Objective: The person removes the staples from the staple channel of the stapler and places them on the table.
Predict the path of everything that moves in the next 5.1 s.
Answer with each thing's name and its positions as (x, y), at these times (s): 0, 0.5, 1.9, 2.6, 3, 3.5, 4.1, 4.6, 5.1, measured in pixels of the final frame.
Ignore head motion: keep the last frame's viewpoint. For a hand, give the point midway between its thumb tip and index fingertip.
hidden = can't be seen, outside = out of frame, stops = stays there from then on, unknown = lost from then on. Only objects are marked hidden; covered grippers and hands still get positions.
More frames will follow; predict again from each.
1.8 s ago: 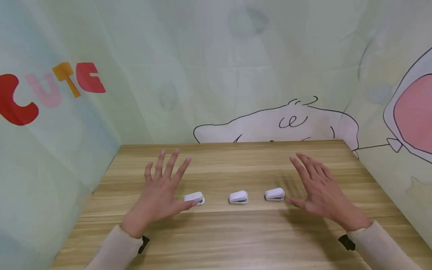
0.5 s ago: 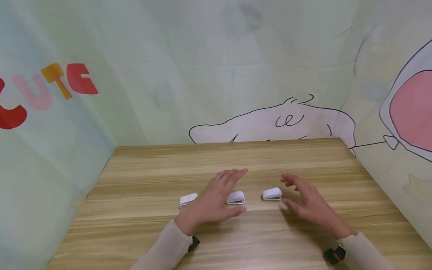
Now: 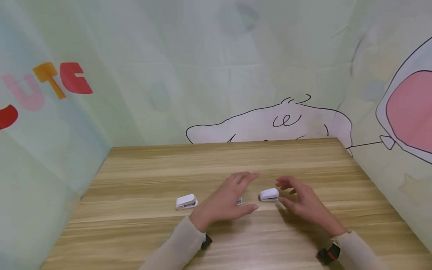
left hand: (251, 188) (261, 190) (266, 183) (245, 183) stops
right hand: (269, 188) (268, 189) (267, 189) (264, 194) (262, 197) (261, 198) (264, 192) (265, 192) (264, 199)

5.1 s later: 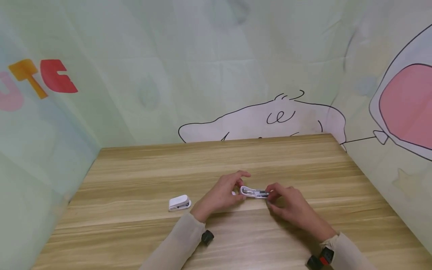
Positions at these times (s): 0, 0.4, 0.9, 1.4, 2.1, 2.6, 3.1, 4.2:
small white stapler: (255, 194) (255, 194) (237, 197) stops
small white stapler: (234, 194) (234, 194) (234, 194) (234, 194) (220, 200) (220, 200) (218, 199) (212, 201)
left hand: (240, 185) (240, 185) (231, 187) (220, 187) (221, 189) (221, 188) (217, 186) (206, 186)
right hand: (258, 198) (258, 198) (252, 189) (233, 188) (225, 191) stops

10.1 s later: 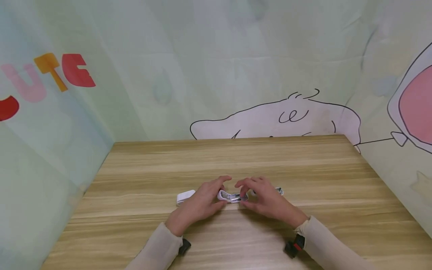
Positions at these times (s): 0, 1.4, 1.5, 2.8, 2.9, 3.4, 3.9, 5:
small white stapler: (232, 198) (231, 197) (230, 197) (240, 196) stops
left hand: (222, 189) (221, 189) (221, 188) (197, 189) (192, 191) (188, 189) stops
right hand: (230, 194) (229, 200) (229, 200) (223, 195) (220, 194) (208, 193) (201, 189) (193, 190)

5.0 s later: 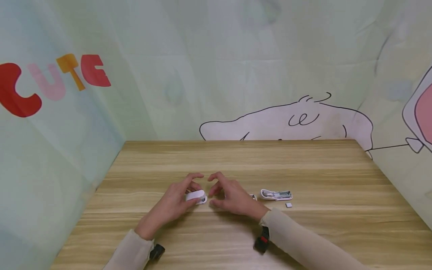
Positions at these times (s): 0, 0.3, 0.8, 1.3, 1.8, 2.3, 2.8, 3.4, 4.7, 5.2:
left hand: (194, 187) (194, 187) (193, 187) (193, 187) (187, 187) (180, 187) (175, 189) stops
right hand: (202, 190) (201, 191) (199, 191) (197, 191) (199, 193) (199, 193) (197, 195) (194, 202) stops

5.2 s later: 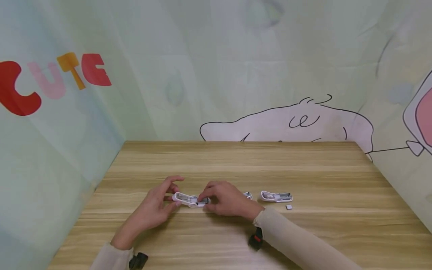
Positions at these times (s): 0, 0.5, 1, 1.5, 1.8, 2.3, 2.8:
silver staple strip: (204, 200) (203, 201) (203, 200) (203, 200) (202, 200) (206, 200) (208, 210)

